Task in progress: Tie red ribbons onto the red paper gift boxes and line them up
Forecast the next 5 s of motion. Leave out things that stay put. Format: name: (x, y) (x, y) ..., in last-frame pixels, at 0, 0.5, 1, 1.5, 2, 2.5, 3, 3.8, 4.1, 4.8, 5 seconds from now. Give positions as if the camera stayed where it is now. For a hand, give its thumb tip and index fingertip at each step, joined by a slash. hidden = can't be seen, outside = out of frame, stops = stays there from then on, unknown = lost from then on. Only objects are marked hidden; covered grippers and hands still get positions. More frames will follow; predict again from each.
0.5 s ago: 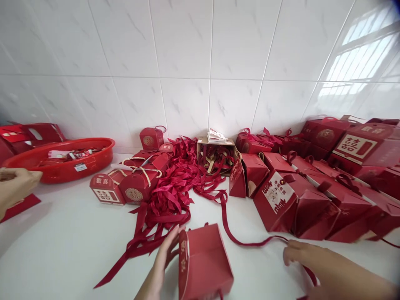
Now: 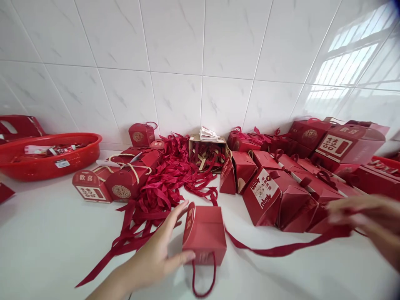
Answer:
small red gift box with red cord handle: (204, 236) (210, 218) (212, 219) (213, 220) (214, 220) (212, 222) (207, 211) (203, 211) (204, 211) (205, 215) (206, 217)
red satin ribbon: hidden (304, 253) (256, 236) (253, 235) (253, 238) (246, 241) (232, 182) (219, 205) (219, 205) (222, 206) (223, 206)
left hand: (190, 248)/(186, 203) (207, 197)/(210, 204) (212, 204)/(220, 210) (213, 203)/(220, 208) (217, 202)/(221, 208) (216, 194)/(217, 201) (201, 190)/(192, 187) (196, 180)/(196, 184) (196, 181)/(197, 184) (198, 186)/(200, 183) (198, 187)/(200, 187)

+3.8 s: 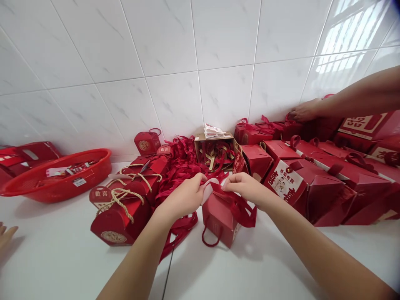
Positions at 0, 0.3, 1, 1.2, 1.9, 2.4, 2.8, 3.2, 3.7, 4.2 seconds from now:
small red gift box with red cord handle: (221, 216) (222, 215) (224, 220) (225, 222) (235, 221) (234, 219) (233, 219) (233, 222) (234, 235) (235, 237)
red satin ribbon: (238, 207) (238, 206) (241, 209) (243, 208) (246, 205) (232, 199) (235, 199) (234, 201) (239, 220) (238, 224)
left hand: (208, 183)/(209, 187) (208, 183)/(210, 186) (212, 189)/(214, 185) (212, 191)/(214, 189) (219, 195)/(218, 202) (189, 197)/(187, 199) (215, 188)/(211, 192) (223, 199)/(214, 204) (222, 218)/(214, 216) (225, 221)/(204, 228)
right hand: (221, 189)/(226, 193) (221, 190)/(225, 193) (222, 190)/(226, 192) (222, 191)/(224, 193) (228, 194)/(231, 196) (232, 186)/(231, 184) (251, 202)/(260, 211) (246, 204)/(255, 211) (249, 219)/(260, 214) (256, 226)/(268, 220)

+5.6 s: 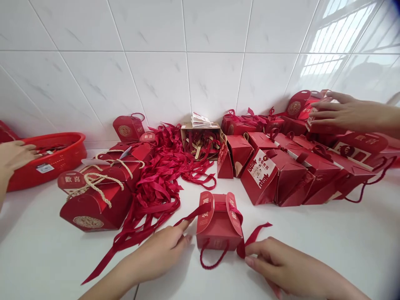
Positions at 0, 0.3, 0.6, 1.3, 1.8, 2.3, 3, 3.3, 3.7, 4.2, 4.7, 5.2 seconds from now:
small red gift box with red cord handle: (219, 222) (219, 222) (219, 222) (210, 223) (211, 227) (213, 242) (228, 261) (232, 269) (238, 283) (237, 285) (232, 270) (229, 261)
red satin ribbon: (220, 208) (219, 205) (219, 204) (208, 202) (209, 204) (211, 207) (223, 222) (226, 227) (228, 232) (228, 231) (225, 151) (213, 170)
left hand: (193, 235)/(197, 226) (183, 225)/(186, 221) (177, 194)/(176, 201) (158, 179)/(165, 180) (145, 169)/(149, 165) (180, 138)/(188, 135) (203, 144)/(210, 139) (202, 141)/(209, 138) (199, 132)/(211, 142) (206, 138)/(218, 137) (230, 161)/(200, 116) (206, 165)/(200, 138)
right hand: (246, 258)/(254, 272) (251, 250)/(251, 271) (248, 251)/(238, 229) (247, 218)/(248, 206) (265, 195)/(264, 198) (255, 137)/(251, 138) (280, 105)/(271, 118) (280, 117)/(276, 137) (278, 115)/(269, 134) (279, 109)/(270, 132) (236, 156)/(222, 159) (239, 167)/(220, 178)

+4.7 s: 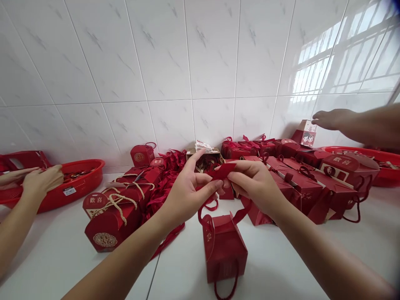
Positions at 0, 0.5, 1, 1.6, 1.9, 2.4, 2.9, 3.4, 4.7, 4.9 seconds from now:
red satin ribbon: (220, 173) (213, 187) (218, 202) (224, 232) (225, 230) (224, 234) (226, 230) (224, 226) (222, 228) (222, 232)
left hand: (223, 180)/(204, 149) (209, 183)/(204, 164) (189, 197)/(188, 175) (179, 230)/(183, 226) (212, 232)/(205, 228) (214, 238)/(203, 224) (205, 254)/(208, 261) (215, 233)/(227, 230) (217, 233)/(208, 235) (214, 236)/(206, 239)
right hand: (227, 176)/(218, 178) (230, 184)/(218, 192) (259, 188)/(255, 187) (282, 223)/(280, 220) (238, 216)/(247, 230) (233, 228)/(250, 229) (248, 220)/(250, 232) (223, 230)/(223, 237) (240, 228)/(245, 226) (243, 229)/(247, 228)

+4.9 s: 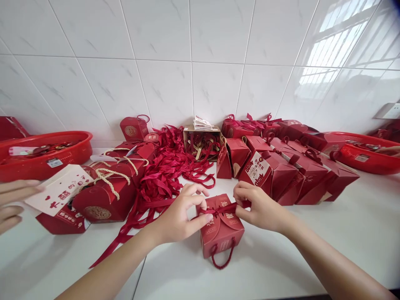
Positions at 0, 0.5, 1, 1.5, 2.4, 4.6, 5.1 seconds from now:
small red gift box with red cord handle: (221, 225) (219, 225) (218, 225) (221, 227) (217, 230) (263, 124) (262, 128)
red satin ribbon: (218, 211) (217, 211) (217, 212) (215, 212) (209, 214) (263, 113) (261, 117)
left hand: (210, 215)/(201, 217) (201, 204)/(193, 210) (198, 204)/(192, 210) (206, 200)/(203, 201) (202, 216)/(194, 220) unknown
right hand: (240, 207)/(244, 208) (242, 218)/(247, 220) (244, 222)/(250, 227) (222, 210)/(218, 197) (218, 213)/(218, 217) (259, 117)/(272, 116) (254, 125)/(258, 124)

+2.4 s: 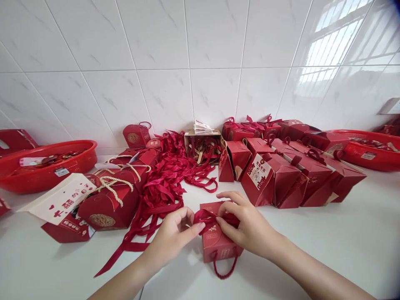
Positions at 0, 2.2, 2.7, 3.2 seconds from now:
small red gift box with red cord handle: (220, 235) (263, 125) (262, 129) hidden
red satin ribbon: (211, 219) (263, 114) (261, 118) hidden
right hand: (221, 218)/(221, 223) (259, 119)/(272, 117) (254, 126)/(259, 126) (247, 128)/(252, 113)

